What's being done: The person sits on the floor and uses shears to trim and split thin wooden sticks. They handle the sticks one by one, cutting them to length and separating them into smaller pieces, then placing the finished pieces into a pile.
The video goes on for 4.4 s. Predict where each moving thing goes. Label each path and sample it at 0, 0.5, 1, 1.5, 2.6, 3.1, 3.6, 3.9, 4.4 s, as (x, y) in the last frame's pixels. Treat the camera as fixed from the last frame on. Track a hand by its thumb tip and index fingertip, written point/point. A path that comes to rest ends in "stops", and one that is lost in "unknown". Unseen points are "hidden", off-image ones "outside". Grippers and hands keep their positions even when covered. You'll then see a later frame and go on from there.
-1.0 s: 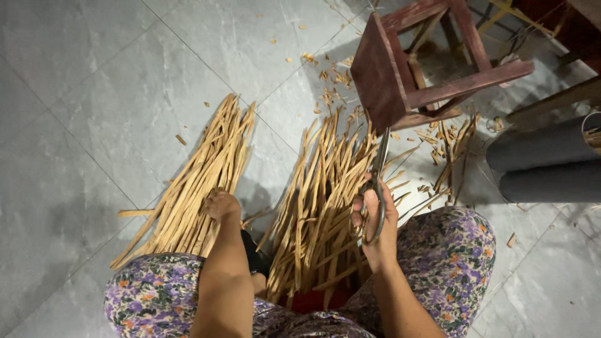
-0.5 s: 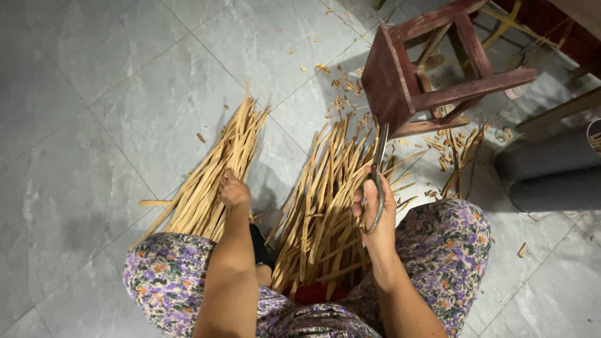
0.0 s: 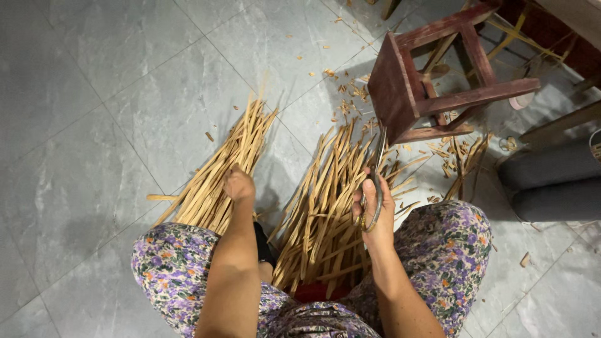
metal shears: (375, 174) (379, 173) (383, 185) (352, 197) (377, 185) (386, 188) (388, 191) (391, 190) (397, 189)
pair of thin tan sticks: (246, 146) (311, 80) (405, 142) (347, 183) (327, 193) (343, 202) (340, 202) (344, 201) (343, 208)
left hand: (240, 165)/(235, 159) (291, 150)/(294, 146) (340, 220)/(339, 212) (349, 186)/(344, 179) (331, 200)/(331, 200) (346, 213)/(344, 211) (342, 210)/(341, 209) (342, 213)/(341, 211) (344, 215)/(341, 215)
right hand: (367, 181)/(366, 170) (365, 181)/(371, 167) (358, 192)/(370, 172) (328, 211)/(335, 186) (362, 199)/(371, 177) (371, 197)/(380, 180) (369, 200)/(381, 180) (372, 198)/(383, 179) (381, 198)/(388, 180)

